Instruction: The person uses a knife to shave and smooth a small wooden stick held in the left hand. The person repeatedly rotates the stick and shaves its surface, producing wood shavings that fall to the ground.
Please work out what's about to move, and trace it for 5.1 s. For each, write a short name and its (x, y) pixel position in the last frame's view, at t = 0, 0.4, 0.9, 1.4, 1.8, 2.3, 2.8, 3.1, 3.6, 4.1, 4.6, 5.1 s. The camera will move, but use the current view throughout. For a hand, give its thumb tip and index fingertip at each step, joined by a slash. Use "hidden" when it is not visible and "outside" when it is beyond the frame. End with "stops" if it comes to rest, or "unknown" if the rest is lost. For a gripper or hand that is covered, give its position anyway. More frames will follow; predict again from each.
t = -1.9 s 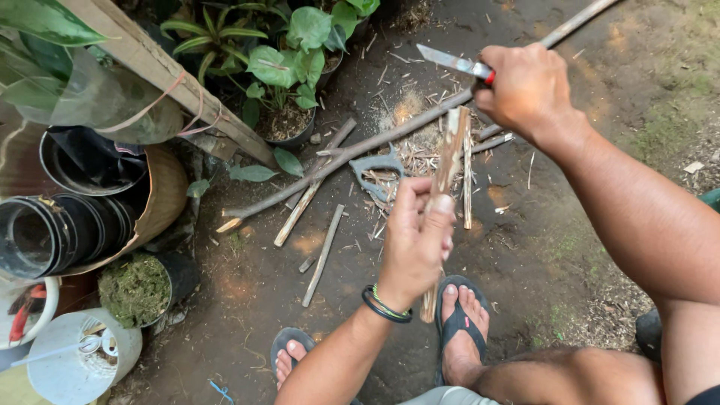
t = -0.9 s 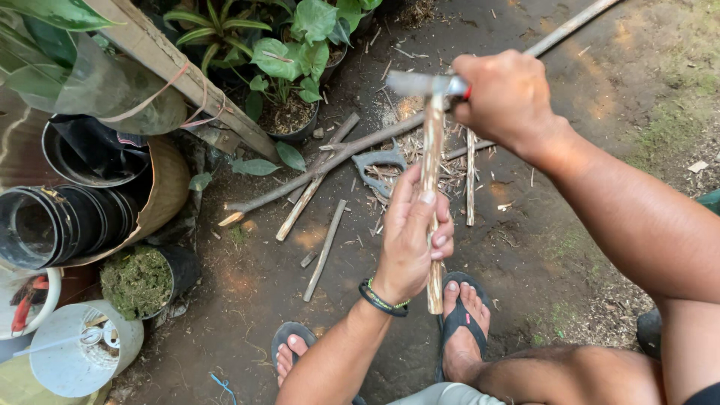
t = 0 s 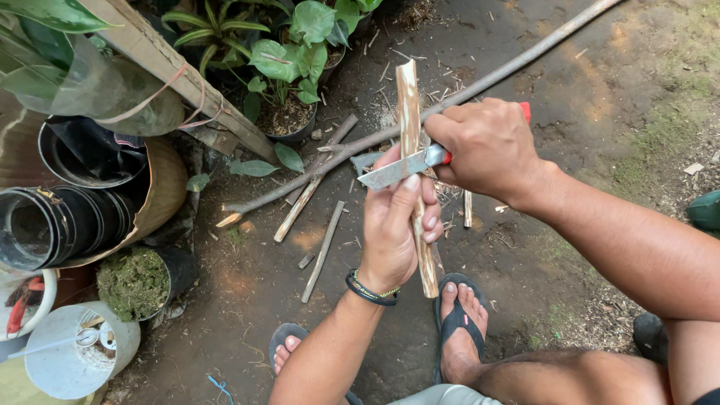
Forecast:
small whittled wooden stick: (415, 180) (409, 180) (448, 188) (413, 176) (450, 195) (416, 175) (466, 192) (416, 181) (445, 197) (416, 182) (454, 197) (413, 179)
red utility knife: (443, 154) (439, 153) (499, 59) (443, 152) (472, 76) (450, 144) (487, 68) (458, 132) (469, 86) (453, 149) (475, 75) (446, 157)
left hand: (412, 180)/(413, 144) (426, 185)/(418, 151) (467, 208)/(464, 172) (427, 183)/(425, 149) (461, 211)/(458, 176) (432, 184)/(417, 149) (474, 225)/(464, 181) (436, 189)/(420, 162) (464, 216)/(450, 181) (428, 190)/(427, 163) (463, 216)/(461, 181) (427, 190)/(421, 166)
right hand: (436, 147)/(453, 142) (436, 158)/(447, 139) (500, 64)/(506, 68) (439, 157)/(446, 144) (471, 76)/(481, 78) (451, 143)/(455, 134) (484, 74)/(488, 78) (447, 130)/(442, 123) (463, 98)/(480, 92) (448, 143)/(452, 138) (463, 85)/(480, 81) (440, 155)/(448, 145)

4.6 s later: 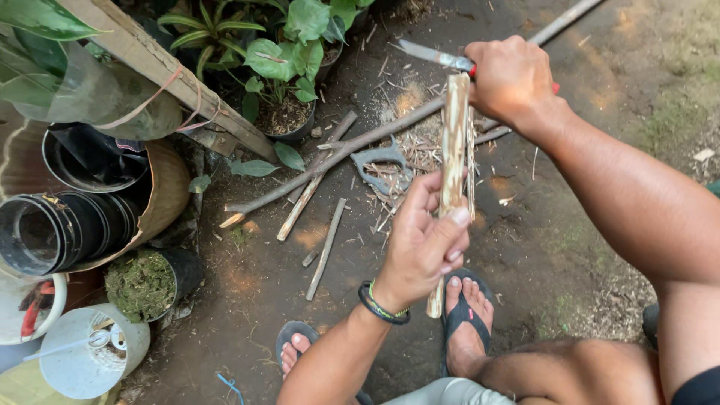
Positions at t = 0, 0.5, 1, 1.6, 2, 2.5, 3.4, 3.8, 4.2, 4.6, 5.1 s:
small whittled wooden stick: (451, 191) (409, 174) (448, 189) (419, 179) (413, 190) (406, 186) (439, 181) (426, 165) (388, 133) (386, 130) (377, 133)
red utility knife: (471, 68) (443, 151) (469, 65) (471, 83) (446, 92) (445, 92) (466, 74) (473, 66) (433, 167) (423, 173) (419, 169)
left hand: (460, 210)/(458, 176) (423, 185)/(417, 161) (459, 210)/(451, 179) (409, 185)/(418, 161) (404, 166)/(402, 158) (336, 152)/(349, 171) (411, 184)/(408, 186) (429, 202)/(437, 180) (425, 188)/(409, 163) (425, 188)/(401, 164) (416, 181)/(395, 166)
right hand: (459, 79)/(477, 73) (437, 150)/(444, 140) (460, 79)/(475, 72) (443, 79)/(421, 83) (411, 117)/(403, 112) (412, 105)/(400, 107) (432, 78)/(412, 81) (443, 65)/(419, 61) (406, 159)/(442, 156) (405, 162)/(427, 155) (408, 149)/(423, 147)

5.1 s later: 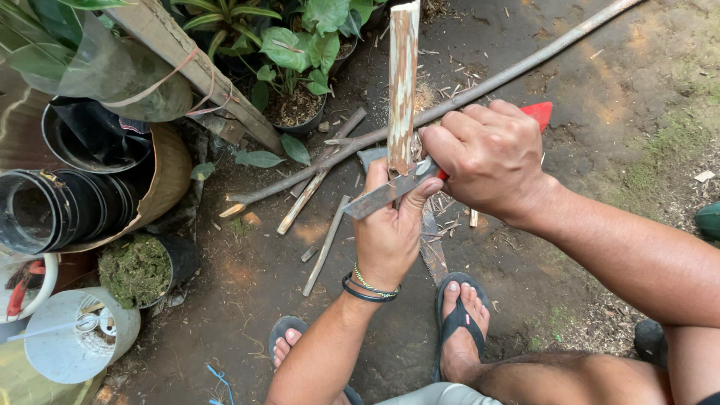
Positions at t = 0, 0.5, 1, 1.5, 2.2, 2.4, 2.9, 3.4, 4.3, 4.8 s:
small whittled wooden stick: (401, 129) (397, 133) (393, 125) (401, 130) (388, 130) (392, 142) (399, 130) (396, 129) (386, 140) (403, 132)
red utility knife: (439, 169) (437, 163) (436, 158) (431, 160) (435, 128) (492, 51) (433, 159) (428, 154) (516, 30) (439, 153)
left hand: (437, 181)/(415, 164) (435, 171)/(410, 175) (437, 170)/(408, 151) (433, 169)/(410, 155) (424, 151)/(405, 166) (434, 160)/(406, 171) (432, 171)/(413, 146) (425, 164)/(408, 161) (423, 158)/(403, 163) (436, 169)/(424, 150)
right hand: (429, 148)/(445, 147) (431, 137)/(438, 132) (415, 136)/(441, 143) (422, 145)/(436, 141) (424, 96)/(445, 110) (466, 50)/(505, 62) (413, 181)/(441, 146) (414, 150)/(434, 137) (504, 27)/(503, 33) (421, 157)/(443, 136)

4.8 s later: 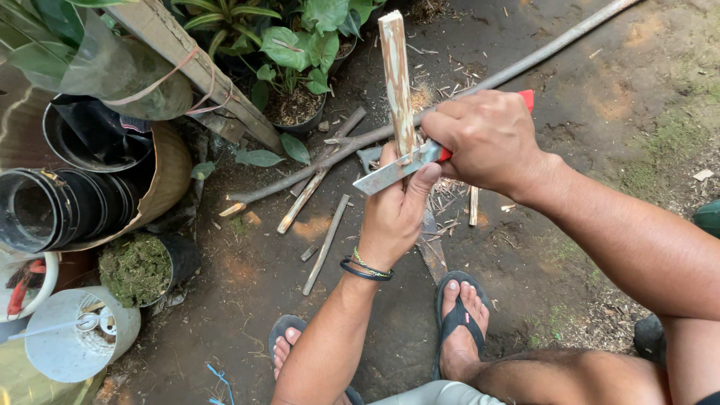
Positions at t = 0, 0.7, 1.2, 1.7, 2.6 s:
small whittled wooden stick: (404, 129) (391, 134) (385, 136) (393, 142) (421, 141)
red utility knife: (440, 151) (426, 147) (424, 136) (518, 26) (466, 71)
left hand: (437, 167)/(424, 148) (418, 154)/(412, 160) (417, 141)/(407, 175) (435, 155)/(406, 180) (422, 163)/(423, 139)
right hand: (422, 155)/(443, 134) (425, 138)/(438, 132) (426, 123)/(440, 123) (472, 30)/(488, 39) (434, 62)/(425, 67)

